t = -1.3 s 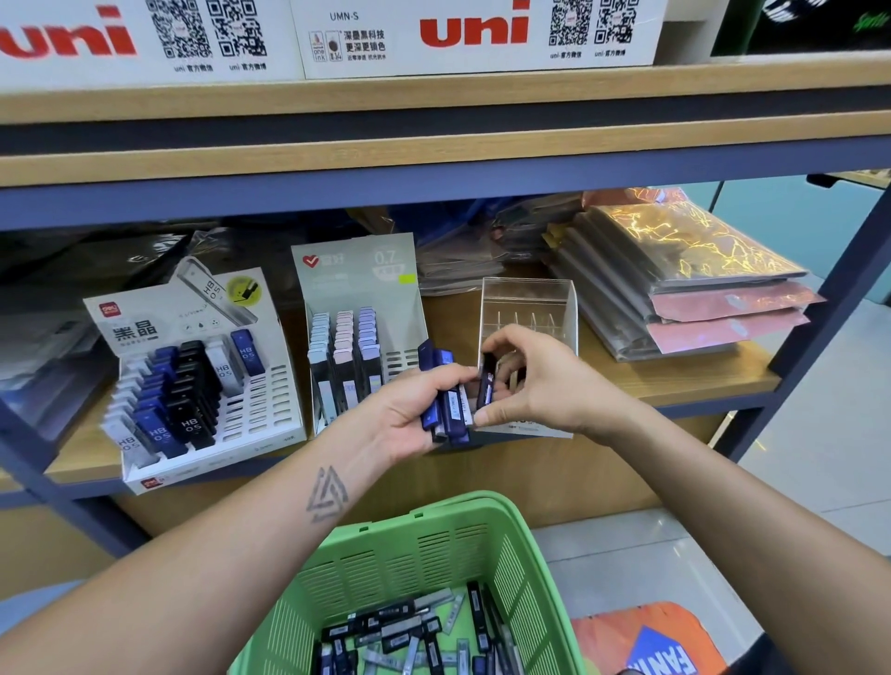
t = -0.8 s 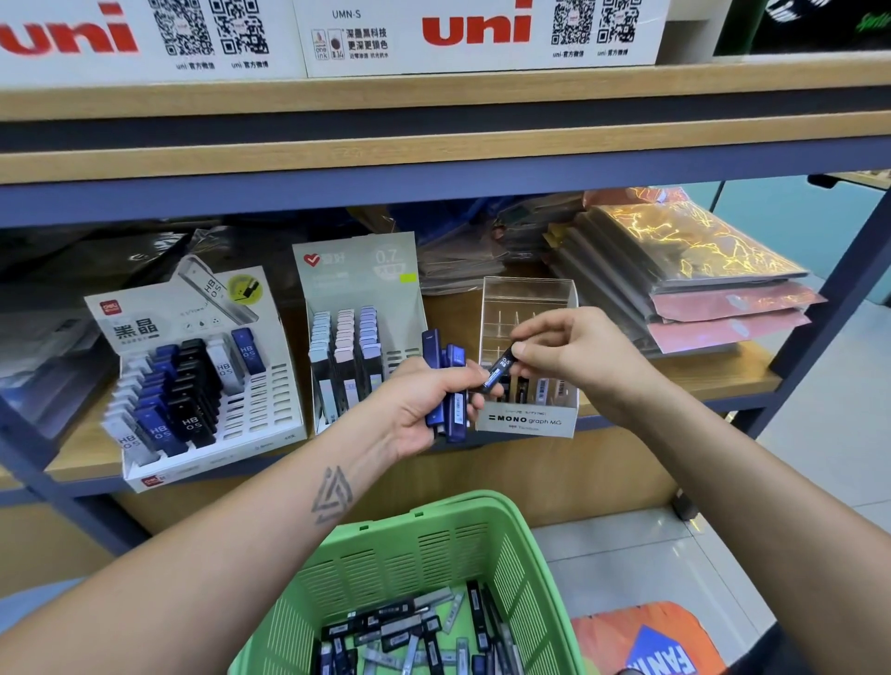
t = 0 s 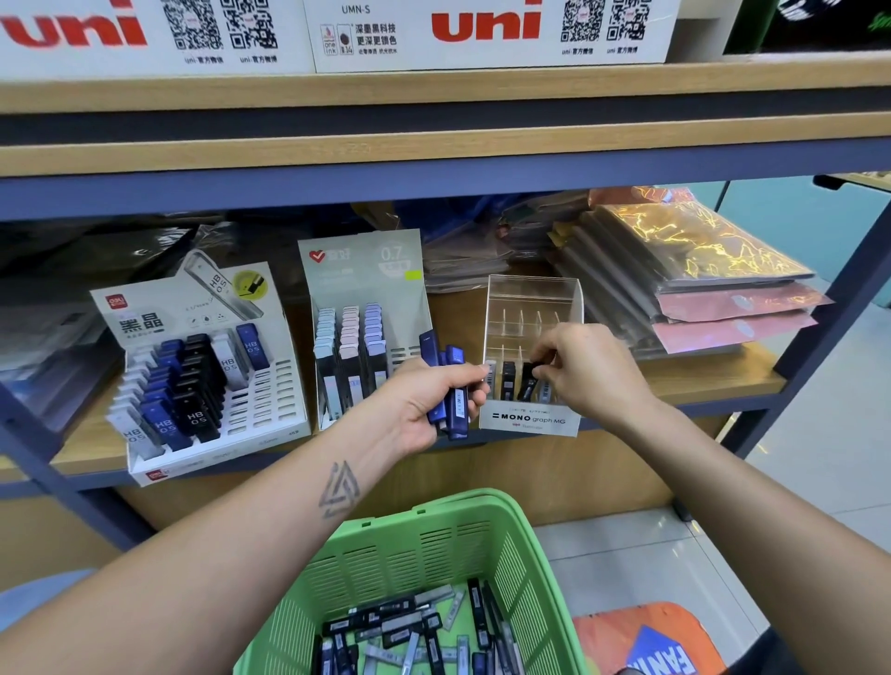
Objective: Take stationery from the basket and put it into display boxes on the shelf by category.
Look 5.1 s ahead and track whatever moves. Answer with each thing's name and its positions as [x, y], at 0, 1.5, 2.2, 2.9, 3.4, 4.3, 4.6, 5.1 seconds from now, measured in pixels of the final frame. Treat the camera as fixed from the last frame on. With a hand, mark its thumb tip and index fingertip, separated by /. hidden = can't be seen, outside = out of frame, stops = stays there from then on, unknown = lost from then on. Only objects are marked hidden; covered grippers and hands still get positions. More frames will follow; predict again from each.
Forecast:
bunch of pencil lead cases: [445, 387] [449, 395] [451, 398] [456, 406] [433, 410] [250, 376] [168, 361] [132, 358]
blue pencil lead case: hidden hidden hidden [472, 400] [481, 371] [308, 348] [251, 351] [234, 363]
left hand: [491, 380]/[488, 379] [497, 387]/[493, 389] [499, 389]/[494, 389] [515, 390]/[507, 394] [470, 382]/[478, 401] [286, 369]/[297, 368] [197, 344]/[207, 340] [155, 339]/[169, 334]
right hand: [537, 363]/[531, 357] [543, 372]/[538, 378] [544, 365]/[533, 366] [490, 367]/[488, 363] [500, 334]/[496, 336] [326, 307]/[326, 303] [277, 311]/[272, 302] [251, 341]/[245, 330]

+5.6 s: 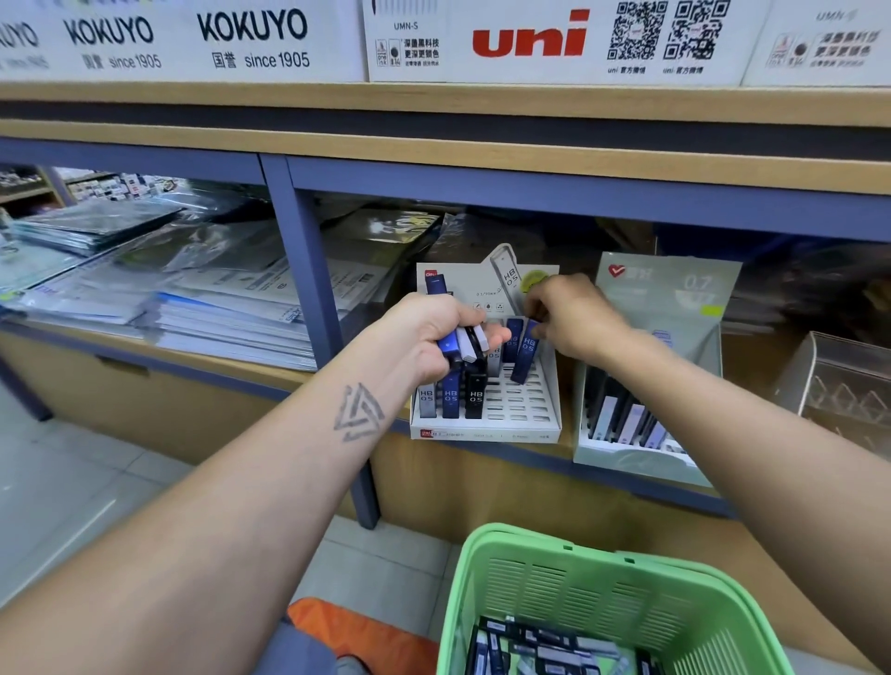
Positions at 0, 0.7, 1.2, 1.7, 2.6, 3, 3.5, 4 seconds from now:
bunch of pencil lead cases: [458, 335] [457, 337] [457, 340] [487, 359] [554, 347] [657, 362] [761, 433] [763, 441]
light grey pencil lead case: hidden hidden hidden [521, 358] [624, 363] [733, 374] [883, 437] [866, 446]
left hand: [481, 326]/[486, 325] [476, 329]/[485, 329] [477, 329]/[485, 329] [518, 355]/[534, 349] [603, 357]/[602, 339] [716, 378]/[712, 369] [834, 462]/[808, 442] [817, 467]/[813, 454]
right hand: [533, 329]/[529, 313] [519, 323]/[511, 314] [535, 325]/[526, 319] [527, 341]/[519, 330] [651, 398]/[648, 364] [738, 389]/[726, 353] outside [883, 427]/[883, 415]

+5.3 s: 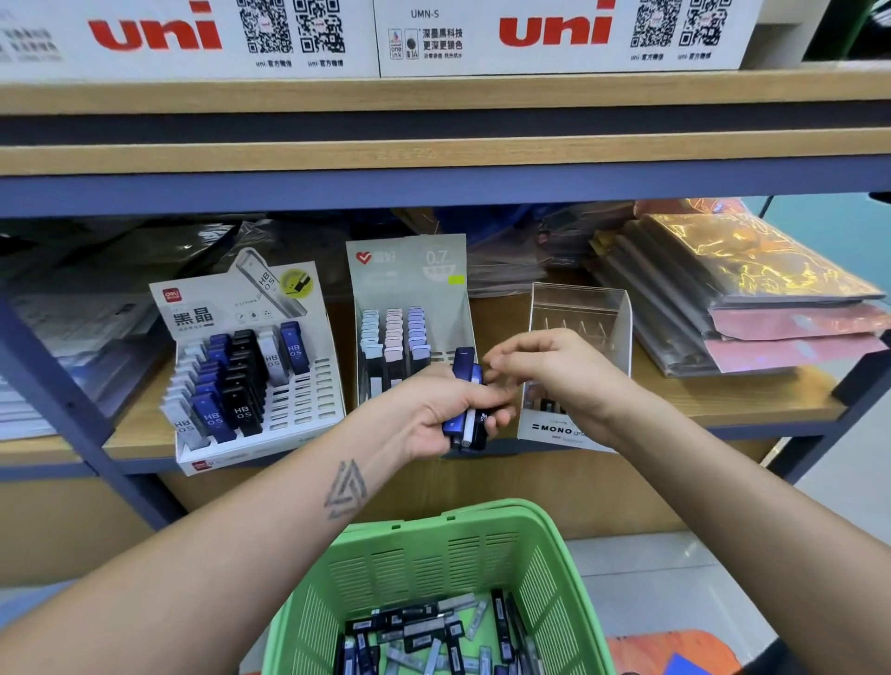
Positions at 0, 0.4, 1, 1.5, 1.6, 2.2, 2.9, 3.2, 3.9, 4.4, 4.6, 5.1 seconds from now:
bunch of pencil lead cases: [466, 404] [466, 407] [458, 380] [494, 382] [490, 386] [491, 395] [487, 410] [482, 407] [497, 401] [504, 410] [500, 409] [487, 412]
black pencil lead case: hidden [484, 390] [512, 367] [584, 367] [590, 375] [570, 392] hidden hidden hidden [576, 395] stops
white pencil lead case: hidden hidden hidden hidden hidden hidden [510, 432] [518, 426] [547, 381] [611, 386] [597, 379] [540, 386]
blue pencil lead case: hidden hidden hidden hidden hidden hidden hidden hidden [507, 408] [512, 416] [507, 415] [492, 422]
left hand: [519, 400]/[517, 393] [510, 421]/[515, 403] [498, 381]/[502, 377] [536, 381]/[533, 378] [533, 386]/[530, 383] [531, 400]/[530, 397] [522, 407]/[529, 398] [518, 404]/[520, 398] [533, 403]/[535, 388] [539, 409]/[542, 404] [535, 409]/[538, 404] [519, 417]/[526, 409]
right hand: [495, 370]/[488, 371] [483, 397]/[487, 390] [537, 364]/[529, 360] [583, 358]/[573, 345] [591, 365]/[581, 353] [579, 389]/[572, 386] [515, 416]/[506, 381] [511, 436]/[497, 396] [552, 374]/[559, 356] [612, 370]/[619, 366] [605, 364]/[613, 359] [539, 369]/[543, 367]

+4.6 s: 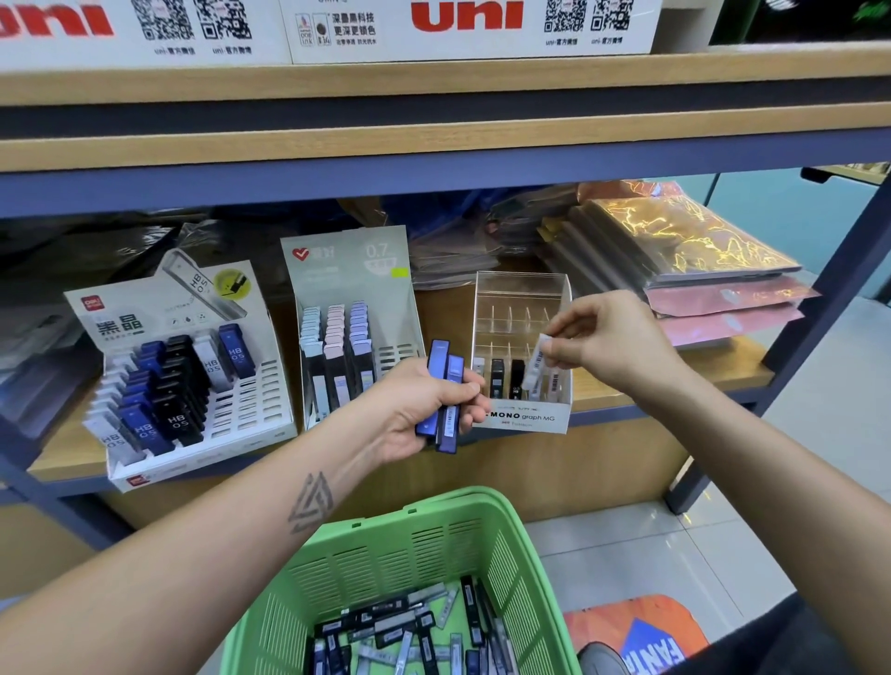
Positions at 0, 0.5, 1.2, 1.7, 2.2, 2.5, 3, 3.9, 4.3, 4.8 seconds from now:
bunch of pencil lead cases: [444, 398] [430, 402] [428, 402] [413, 382] [406, 372] [421, 376] [438, 381] [429, 377] stops
white pencil lead case: [536, 362] [484, 373] hidden hidden hidden hidden hidden hidden hidden hidden
dark grey pencil lead case: hidden hidden [428, 423] [436, 395] [465, 375] [465, 368] [481, 367] [495, 353] [514, 315] [499, 336]
blue pencil lead case: [451, 404] [436, 411] [443, 408] [425, 385] [416, 380] [427, 384] [444, 390] [436, 385] stops
blue pencil lead case: [434, 387] [422, 391] [413, 390] [405, 378] [398, 367] [414, 369] [431, 373] [423, 370] stops
left hand: [477, 396]/[481, 390] [462, 405]/[469, 397] [453, 409]/[477, 392] [437, 388]/[444, 370] [429, 358]/[432, 352] [465, 368]/[451, 361] [483, 373]/[480, 361] [480, 385]/[472, 366] [468, 374]/[468, 367] [462, 375]/[468, 372]
right hand: [544, 346]/[551, 341] [482, 356]/[486, 354] [456, 366]/[448, 355] [423, 427]/[444, 404] [486, 403]/[476, 393] [479, 395]/[481, 384] [504, 353]/[481, 335] [519, 336]/[515, 326] [531, 295]/[529, 280] [507, 314]/[496, 308]

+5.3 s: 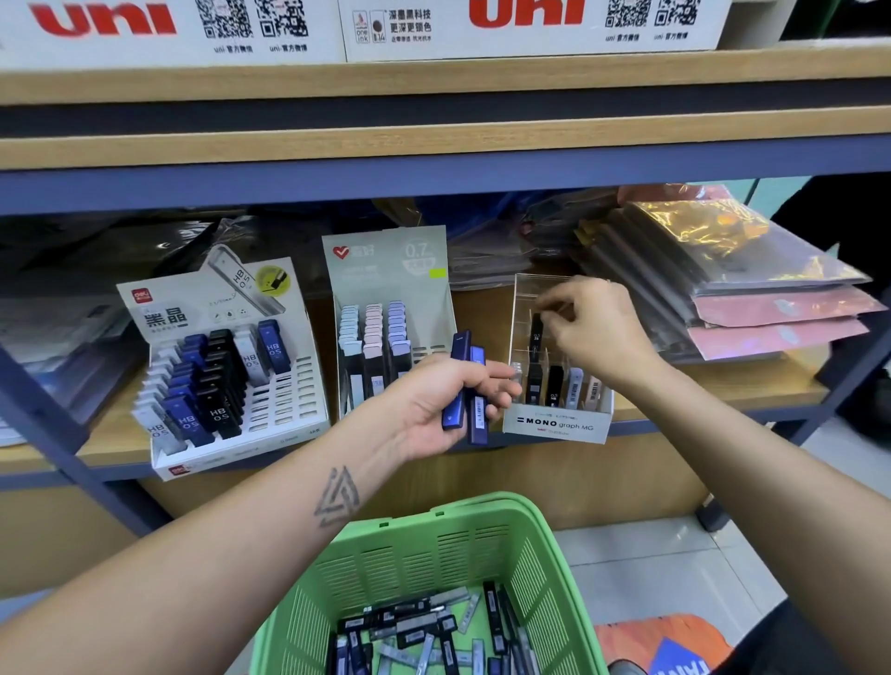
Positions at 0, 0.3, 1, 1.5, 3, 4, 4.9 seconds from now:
blue pencil lead case: [477, 397] [482, 399] [476, 397] [474, 397] [486, 377] [269, 335] [261, 353]
blue pencil lead case: [457, 379] [456, 382] [451, 379] [449, 379] [445, 383] [149, 360] [176, 376]
left hand: [490, 401]/[515, 383] [496, 406]/[525, 381] [496, 393]/[509, 379] [496, 395]/[507, 381] [490, 392]/[506, 379] [207, 344]/[195, 353] [184, 358]/[201, 357]
right hand: [551, 308]/[536, 298] [494, 349]/[480, 332] [555, 320]/[534, 312] [541, 322]/[526, 320] [504, 341]/[502, 340] [282, 308]/[268, 290] [278, 332]/[262, 330]

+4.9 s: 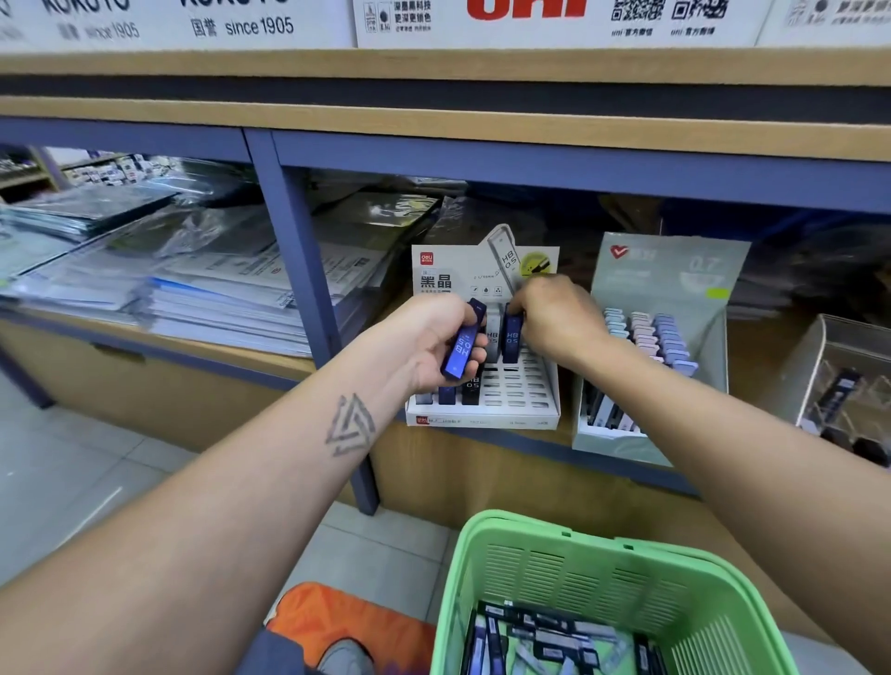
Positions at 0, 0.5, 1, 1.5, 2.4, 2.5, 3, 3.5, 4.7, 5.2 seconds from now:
blue pencil lead case: [464, 341] [485, 329] [483, 317] [514, 325] [512, 339] [511, 340] [514, 342] [514, 342] hidden hidden
pile of assorted pencil lead cases: [557, 644] [557, 644] [557, 644] [557, 644] [557, 644] [557, 644] [557, 644] [557, 644] outside outside
left hand: [470, 326]/[486, 330] [480, 329]/[499, 339] [478, 297]/[471, 309] [472, 323]/[477, 325] [473, 351]/[472, 352] [473, 351]/[472, 353] [492, 335]/[488, 328] [540, 621]/[544, 624] outside/[520, 628] outside/[482, 621]
right hand: [532, 319]/[513, 313] [508, 299]/[501, 285] [513, 339]/[510, 326] [517, 309]/[521, 310] [526, 315]/[516, 305] [527, 321]/[514, 316] [552, 347]/[528, 343] [617, 642]/[600, 646] outside/[620, 652] [564, 674]/[570, 632]

